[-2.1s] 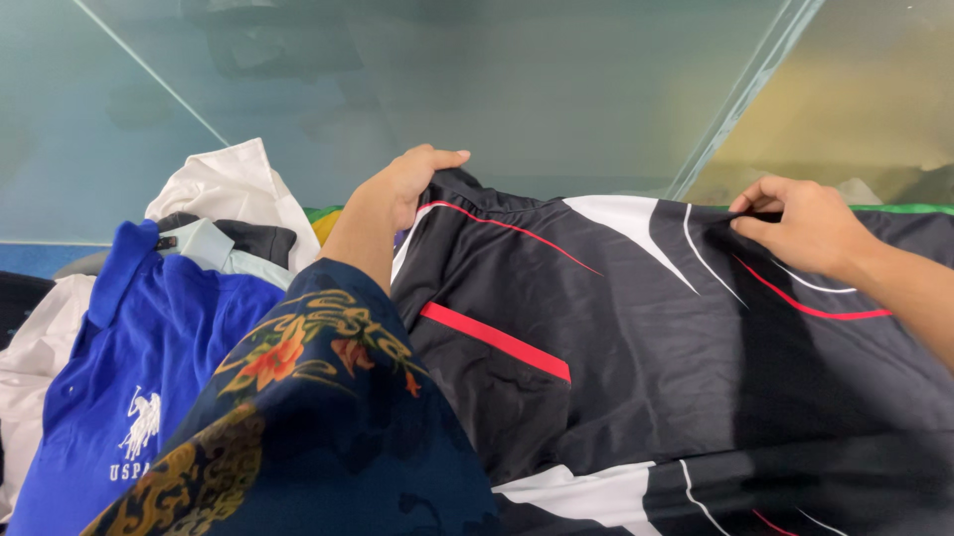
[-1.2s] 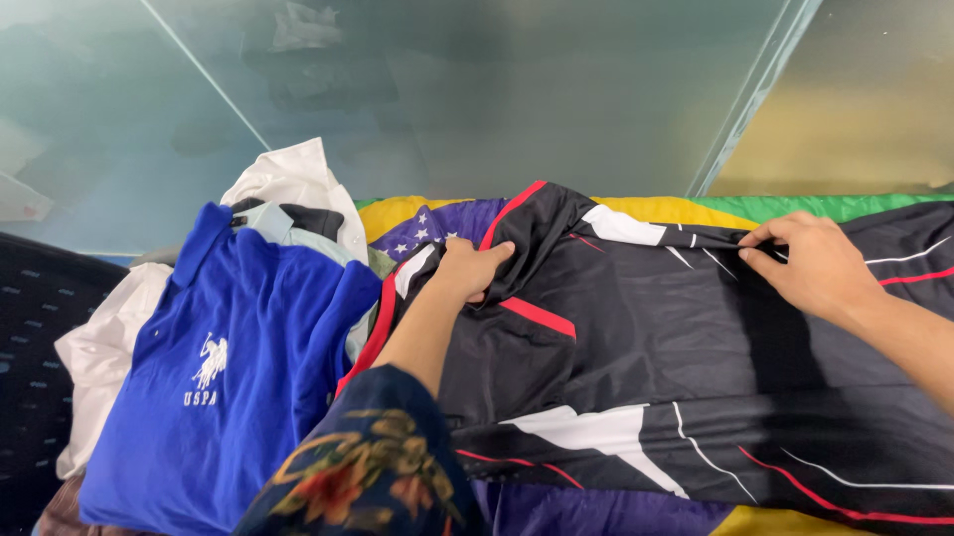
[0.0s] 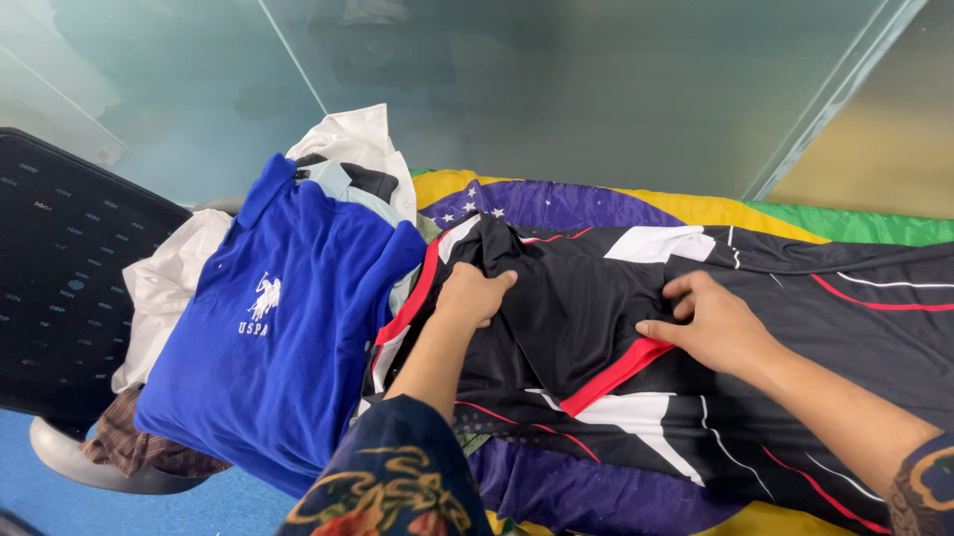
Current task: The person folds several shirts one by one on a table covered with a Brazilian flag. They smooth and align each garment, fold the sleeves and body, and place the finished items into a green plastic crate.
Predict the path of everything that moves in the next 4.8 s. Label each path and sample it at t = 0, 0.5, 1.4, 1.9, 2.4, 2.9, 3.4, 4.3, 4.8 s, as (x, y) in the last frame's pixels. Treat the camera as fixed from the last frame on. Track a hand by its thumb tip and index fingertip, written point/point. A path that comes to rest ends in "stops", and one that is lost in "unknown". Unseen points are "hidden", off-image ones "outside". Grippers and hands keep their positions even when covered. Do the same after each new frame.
black sports jersey with red and white trim: (708, 372) (724, 387) (704, 336) (701, 365) (712, 369) (751, 365) (756, 375) (691, 357) (727, 359)
left hand: (512, 275)/(476, 286) (476, 262)/(470, 255) (506, 365)/(463, 341) (531, 276)/(508, 269) (743, 303)/(750, 264) (818, 262)/(800, 245) (861, 305)/(917, 302) (874, 376)/(902, 354) (752, 308)/(789, 291)
right hand: (643, 331)/(674, 298) (658, 318)/(652, 322) (616, 378)/(624, 385) (759, 311)/(757, 301) (899, 352)/(898, 336) (907, 397)/(890, 349) outside/(910, 296) outside outside

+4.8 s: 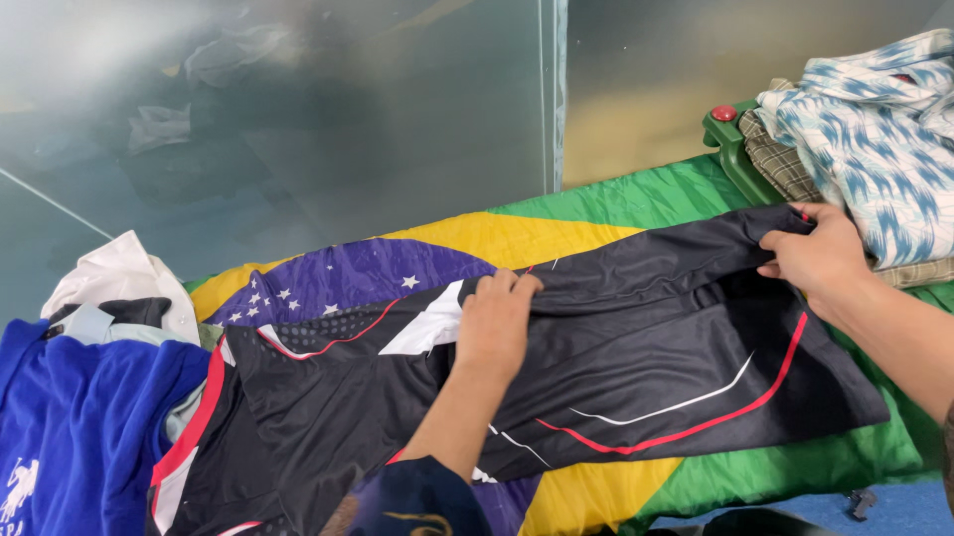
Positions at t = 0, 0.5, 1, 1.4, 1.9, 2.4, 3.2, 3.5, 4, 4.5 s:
black sports jersey with red and white trim: (529, 357) (520, 371) (516, 367) (516, 367) (516, 368) (523, 375) (517, 365) (487, 376) (474, 357) (474, 355)
left hand: (517, 311)/(536, 286) (498, 360)/(529, 342) (481, 315)/(465, 298) (404, 315)/(394, 294) (404, 309)/(376, 276) (523, 333)/(473, 286) (266, 407)/(244, 398) (285, 410)/(287, 393) (282, 429)/(305, 393) (275, 405)/(286, 417)
right hand: (764, 239)/(782, 212) (769, 291)/(775, 284) (729, 243)/(725, 227) (727, 240)/(728, 236) (732, 214)/(723, 195) (629, 305)/(652, 250) (410, 497)/(377, 453) outside/(333, 511) (390, 378)/(394, 386) (418, 324)/(438, 316)

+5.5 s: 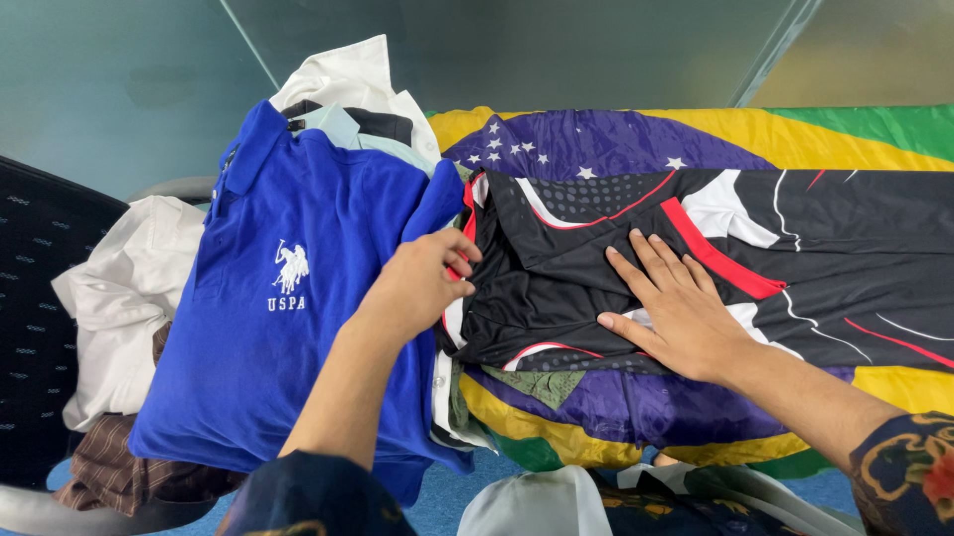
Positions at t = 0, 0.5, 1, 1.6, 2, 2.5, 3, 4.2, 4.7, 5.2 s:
black sports jersey with red and white trim: (775, 271) (769, 267) (770, 279) (766, 293) (748, 289) (787, 282) (741, 273) (804, 270) (748, 273) (670, 291)
left hand: (470, 288)/(471, 258) (496, 339)/(454, 326) (467, 357)/(436, 354) (536, 290)/(521, 277) (582, 253)/(580, 237) (790, 285)/(796, 261) (938, 332)/(939, 259) outside (906, 211)/(900, 242) (798, 210)/(777, 199)
right hand: (606, 323)/(613, 251) (609, 314)/(617, 244) (612, 331)/(623, 249) (797, 293)/(780, 259) (762, 310)/(761, 296) (947, 289)/outside outside outside outside (880, 328)/(847, 252)

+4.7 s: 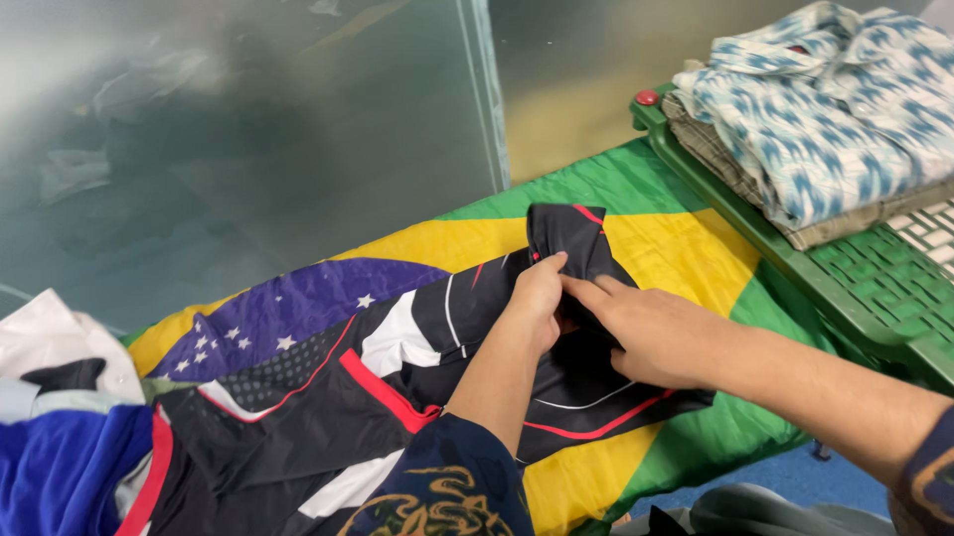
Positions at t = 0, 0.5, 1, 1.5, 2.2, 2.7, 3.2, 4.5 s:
black sports jersey with red and white trim: (447, 365) (368, 420) (365, 424) (339, 427) (379, 421) (388, 395) (448, 367) (461, 336)
left hand: (565, 250)/(584, 271) (471, 290)/(470, 278) (388, 325)/(375, 291) (342, 339)/(334, 308) (370, 365)/(344, 322) (425, 412)/(389, 352) (495, 367)/(455, 313) (407, 251)/(417, 237)
right hand: (628, 358)/(570, 280) (504, 402)/(479, 332) (414, 454)/(385, 383) (361, 474)/(331, 401) (455, 337)/(467, 292) (489, 338)/(520, 333) (552, 276)/(557, 266) (432, 374)/(402, 287)

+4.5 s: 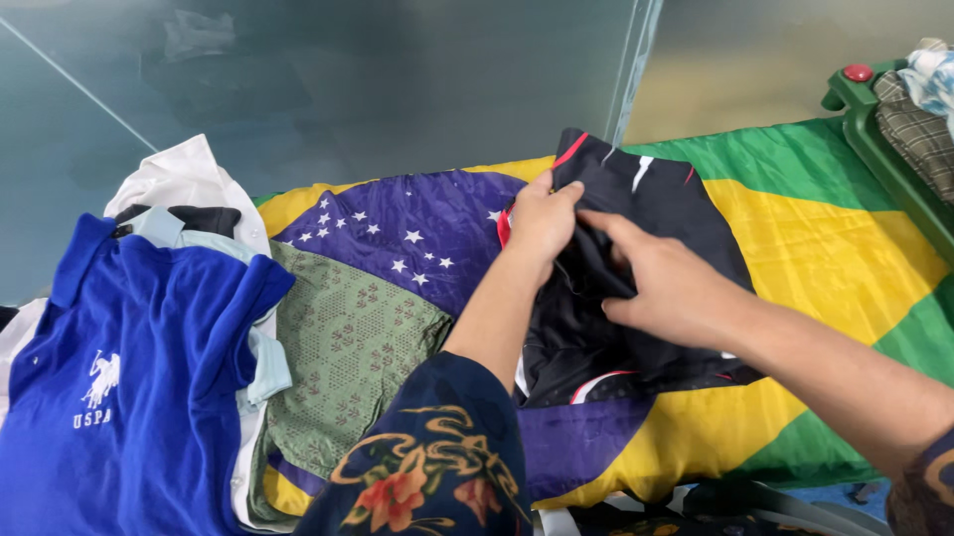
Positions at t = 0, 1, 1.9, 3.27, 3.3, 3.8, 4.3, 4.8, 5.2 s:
black sports jersey with red and white trim: (626, 275) (604, 279) (623, 284) (693, 275) (688, 274) (689, 287) (685, 273) stops
left hand: (582, 176)/(588, 165) (503, 204)/(483, 172) (598, 310)/(602, 294) (589, 244)/(580, 238) (593, 253)/(567, 240) (599, 212)/(578, 223) (566, 201)/(549, 197) (585, 217)/(542, 217) (566, 214)/(560, 241)
right hand: (602, 306)/(584, 210) (529, 319)/(516, 280) (663, 242)/(688, 256) (730, 374)/(693, 345) (726, 373)/(698, 345) (758, 209)/(755, 213) (745, 195)/(765, 182) (755, 190)/(759, 197) (766, 169)/(761, 175)

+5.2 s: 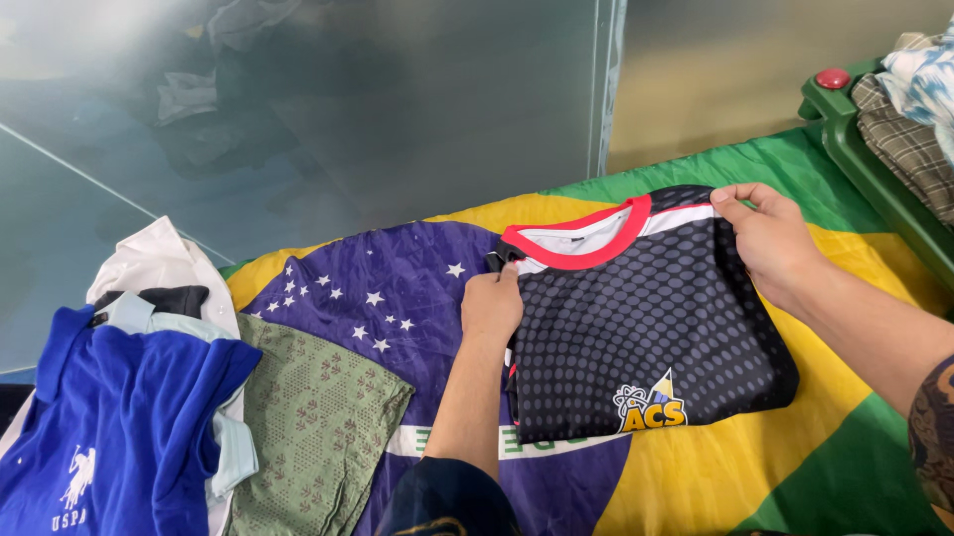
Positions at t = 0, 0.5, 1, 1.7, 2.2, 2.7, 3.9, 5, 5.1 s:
left hand: (513, 263)/(514, 287) (491, 251)/(494, 257) (545, 267)/(532, 277) (521, 257)/(525, 270) (525, 305)/(533, 328) (553, 331)/(520, 319) (482, 249)/(489, 226) (502, 257)/(477, 231) (534, 249)/(519, 222)
right hand: (717, 197)/(714, 202) (728, 193)/(721, 195) (702, 221)/(693, 236) (713, 246)/(708, 265) (735, 263)/(773, 260) (737, 291)/(777, 311) (703, 231)/(720, 224) (731, 222)/(734, 214) (732, 237)/(726, 245)

